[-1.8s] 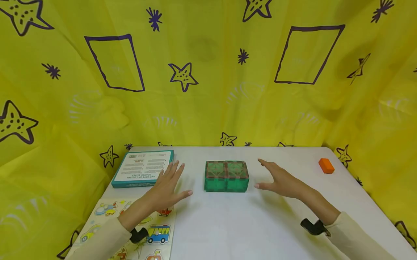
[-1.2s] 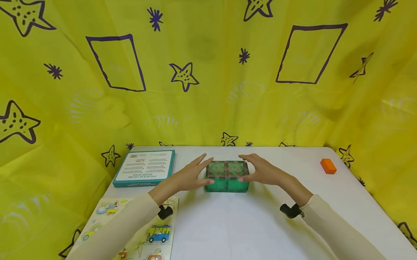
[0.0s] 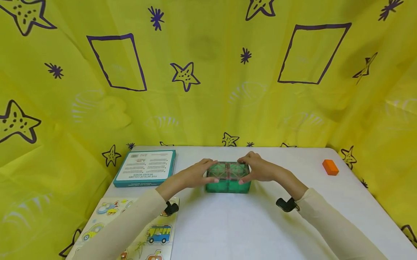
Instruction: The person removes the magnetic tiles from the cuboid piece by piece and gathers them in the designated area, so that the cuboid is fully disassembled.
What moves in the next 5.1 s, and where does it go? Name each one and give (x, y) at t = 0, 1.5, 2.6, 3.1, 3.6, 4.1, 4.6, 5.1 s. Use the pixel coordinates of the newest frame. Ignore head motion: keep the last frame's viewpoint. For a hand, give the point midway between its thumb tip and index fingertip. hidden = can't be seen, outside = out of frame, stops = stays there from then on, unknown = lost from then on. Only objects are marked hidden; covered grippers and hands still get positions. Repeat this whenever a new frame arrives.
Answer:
pink square magnetic tile: (239, 170) (281, 152) (289, 158) (289, 156) (287, 155) (291, 156) stops
right hand: (241, 172) (284, 153) (297, 162) (298, 159) (291, 156) (258, 161) (249, 170) (255, 171)

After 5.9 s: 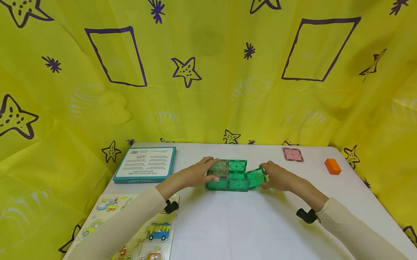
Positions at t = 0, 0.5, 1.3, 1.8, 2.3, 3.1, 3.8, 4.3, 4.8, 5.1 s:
green square magnetic tile: (256, 178) (261, 179) (298, 172) stops
green square magnetic tile: (239, 185) (239, 185) (239, 185) (239, 185) (239, 185) (239, 185) (239, 185) (239, 187) (239, 189) (249, 187)
right hand: (263, 179) (267, 178) (306, 173) (307, 174) unknown

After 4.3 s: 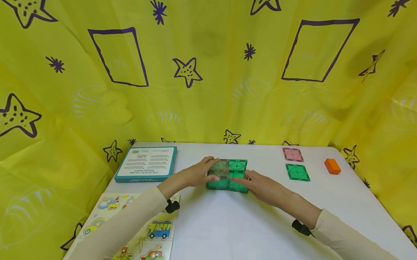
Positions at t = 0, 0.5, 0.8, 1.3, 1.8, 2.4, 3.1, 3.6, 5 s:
green square magnetic tile: (239, 186) (239, 188) (249, 187) (286, 184) (306, 194) (307, 198) stops
right hand: (243, 185) (243, 187) (256, 183) (294, 180) (318, 187) (321, 196) (314, 186) (277, 171) (240, 163)

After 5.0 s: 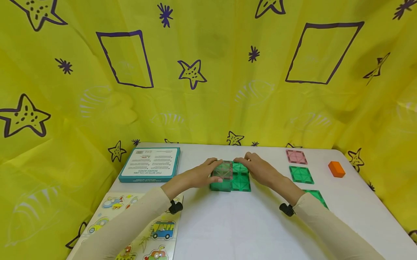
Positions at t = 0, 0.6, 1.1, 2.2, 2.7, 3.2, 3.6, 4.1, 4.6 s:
green square magnetic tile: (240, 168) (240, 167) (248, 165) (278, 176) (306, 195) (326, 223) (329, 231) (328, 233) (321, 235)
right hand: (243, 164) (243, 163) (251, 159) (285, 170) (317, 189) (337, 216) (342, 229) (342, 235) (315, 210)

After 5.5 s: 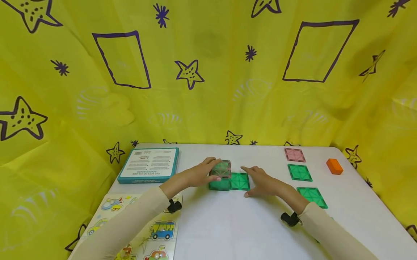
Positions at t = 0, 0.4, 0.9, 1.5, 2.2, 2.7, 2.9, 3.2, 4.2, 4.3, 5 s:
green square magnetic tile: (240, 181) (240, 181) (241, 180) (254, 168) (267, 153) (267, 153) (267, 153) (264, 152) (268, 153) stops
right hand: (246, 181) (243, 180) (243, 182) (256, 167) (271, 154) (272, 157) (272, 157) (262, 151) (225, 167) stops

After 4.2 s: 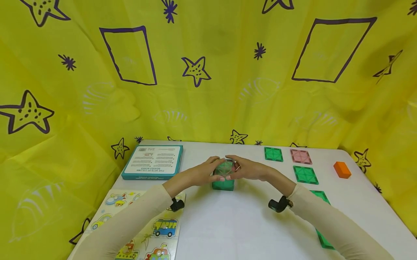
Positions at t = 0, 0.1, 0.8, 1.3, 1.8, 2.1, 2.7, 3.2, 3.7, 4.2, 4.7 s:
pink square magnetic tile: (225, 168) (225, 168) (225, 170) (226, 169) (227, 169) (227, 169) (229, 168) (243, 162) (271, 165) (277, 169) (275, 170)
right hand: (229, 167) (229, 167) (231, 168) (234, 169) (234, 169) (235, 170) (235, 168) (249, 163) (276, 166) (283, 170) (283, 175)

